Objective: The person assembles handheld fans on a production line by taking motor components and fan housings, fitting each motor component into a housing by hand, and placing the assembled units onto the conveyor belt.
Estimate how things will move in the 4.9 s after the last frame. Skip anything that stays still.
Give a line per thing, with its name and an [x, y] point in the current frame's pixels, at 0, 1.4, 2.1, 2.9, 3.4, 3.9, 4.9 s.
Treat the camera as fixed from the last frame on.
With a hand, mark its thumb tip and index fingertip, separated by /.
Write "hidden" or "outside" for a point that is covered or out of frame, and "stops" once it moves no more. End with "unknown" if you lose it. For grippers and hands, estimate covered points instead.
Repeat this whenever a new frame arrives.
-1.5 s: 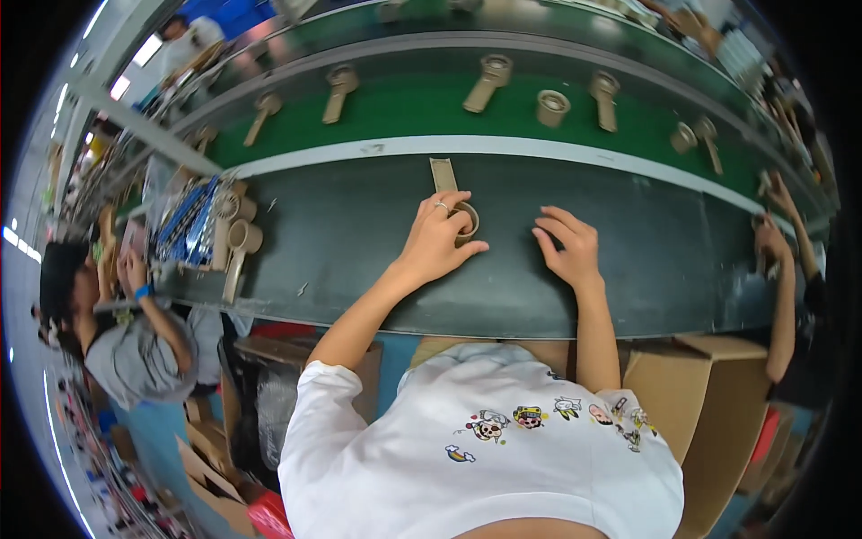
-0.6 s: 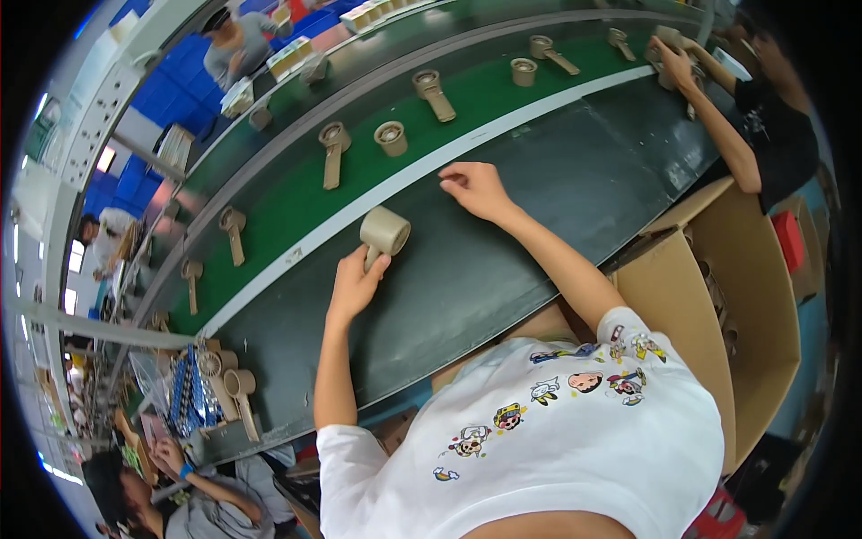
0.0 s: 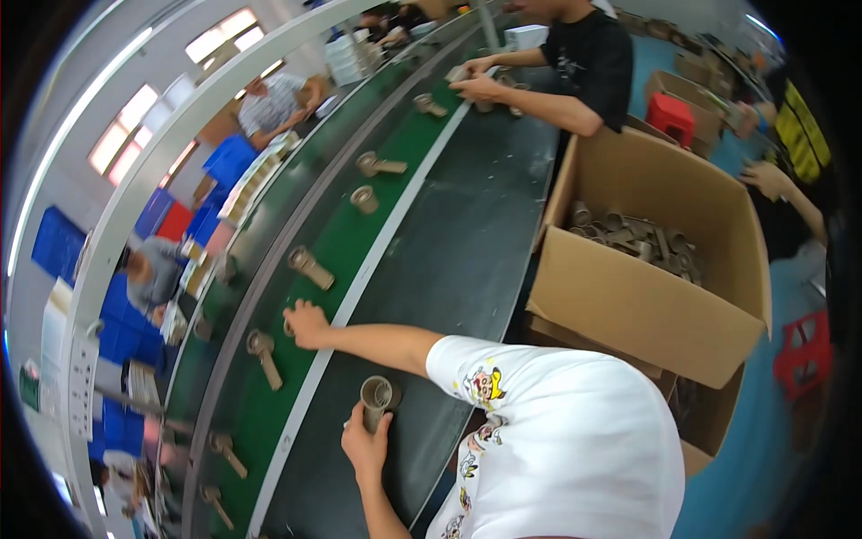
beige fan housing with handle: [376, 403] [364, 392] [357, 392] [359, 392] [360, 400] [372, 401] [376, 393]
round beige motor component: [294, 325] [373, 331] [372, 334] [373, 333] [376, 332] [374, 326] [346, 348]
left hand: [388, 416]/[364, 403] [376, 404]/[353, 395] [368, 404]/[342, 396] [365, 414]/[342, 401] [362, 430]/[343, 422] [368, 448]/[354, 436] [381, 446]/[362, 438]
right hand: [298, 336]/[290, 318] [363, 351]/[352, 336] [360, 359]/[351, 342] [361, 361]/[352, 339] [366, 358]/[355, 342] [378, 353]/[362, 338] [384, 367]/[342, 331]

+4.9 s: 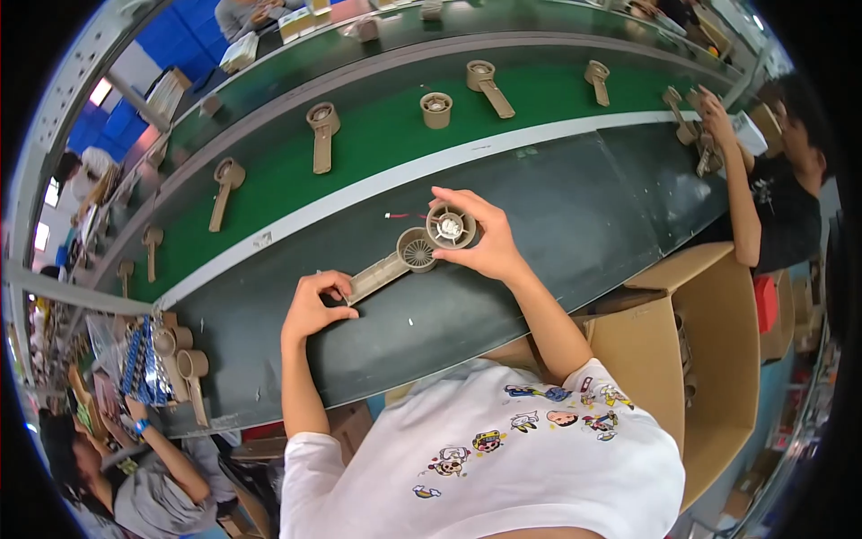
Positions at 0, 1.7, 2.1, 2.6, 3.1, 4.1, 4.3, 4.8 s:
round beige motor component: [451, 225] [448, 249] [445, 254] [460, 219] [432, 231] [421, 229] [419, 233] [416, 240]
left hand: [356, 315]/[345, 294] [389, 274]/[389, 299] [398, 274]/[399, 292] [401, 280]/[385, 259] [411, 271]/[403, 262] [395, 260]/[390, 257] [387, 259]/[383, 256] [365, 262]/[362, 261]
right hand: [436, 257]/[432, 189] [436, 281]/[422, 258] [431, 283]/[417, 265] [455, 249]/[442, 232] [430, 260]/[417, 247] [423, 261]/[427, 248] [427, 264]/[426, 253] [424, 258]/[425, 257]

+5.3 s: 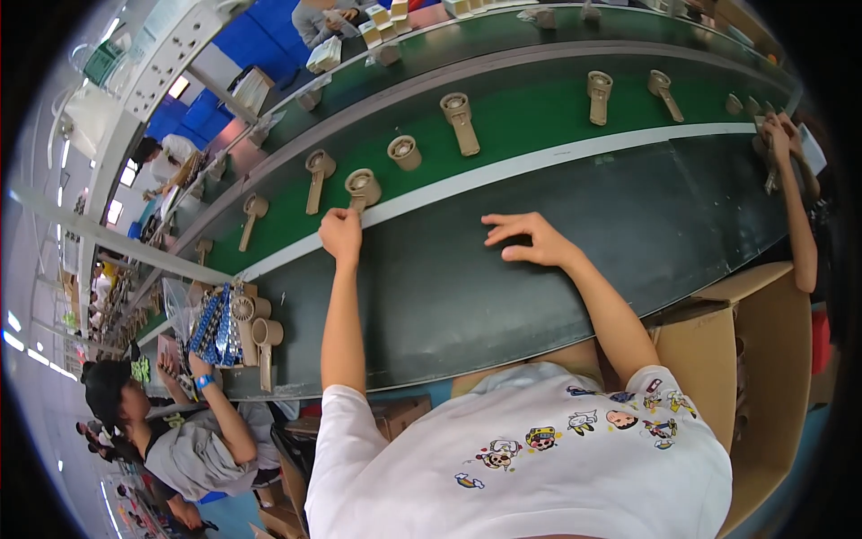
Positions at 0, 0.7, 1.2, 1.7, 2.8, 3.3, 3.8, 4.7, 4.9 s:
beige fan housing with handle: [358, 198] [338, 159] stops
round beige motor component: [361, 185] [339, 145] stops
round beige motor component: [404, 152] [412, 156] [497, 232] [515, 242] [509, 253] [525, 241] [556, 227] [522, 267] [529, 268]
beige fan housing with handle: [267, 345] [267, 345] [267, 345] [267, 345] [270, 345] [446, 277] [494, 270] [490, 270] [500, 255]
left hand: [350, 209]/[346, 215] [397, 173]/[389, 147] [492, 252]/[476, 233] [328, 281]/[322, 282] [283, 369]/[276, 374] [435, 310]/[423, 307] [470, 305]/[460, 274] [485, 271]/[493, 267] [484, 264]/[493, 281]
right hand: [504, 259]/[491, 244] [496, 254]/[490, 242] [480, 278]/[472, 219] [508, 258]/[498, 229] [523, 262]/[499, 231] [527, 254]/[509, 216] [551, 240]/[553, 199] [513, 291]/[507, 242] [521, 290]/[520, 251]

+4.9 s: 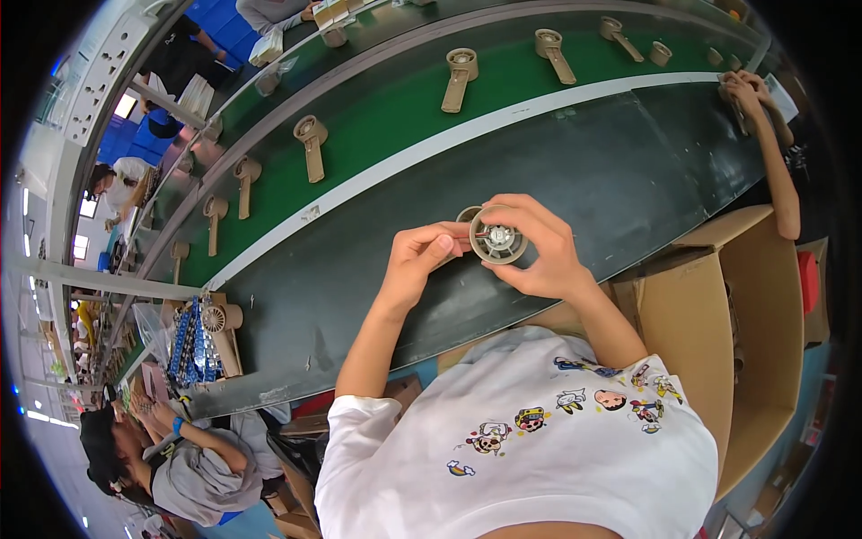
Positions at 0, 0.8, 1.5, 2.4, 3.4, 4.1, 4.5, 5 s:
round beige motor component: [498, 236] [509, 241] [506, 249] [504, 213] [498, 215] [502, 224] [498, 227] [491, 232]
beige fan housing with handle: [466, 224] [465, 234] [465, 234] [480, 240] [487, 241] [482, 239] [476, 238] [470, 242]
left hand: [449, 235]/[462, 252] [450, 257]/[466, 266] [465, 268]/[466, 281] [483, 254]/[474, 233] [482, 238]/[478, 236] [467, 238]/[465, 238] [460, 239]/[456, 237] [447, 251]/[443, 250]
right hand: [492, 258]/[487, 218] [496, 271]/[495, 246] [498, 272]/[495, 249] [511, 234]/[501, 217] [511, 240]/[506, 225] [521, 249]/[510, 233] [509, 245]/[503, 231] [507, 241]/[496, 237]

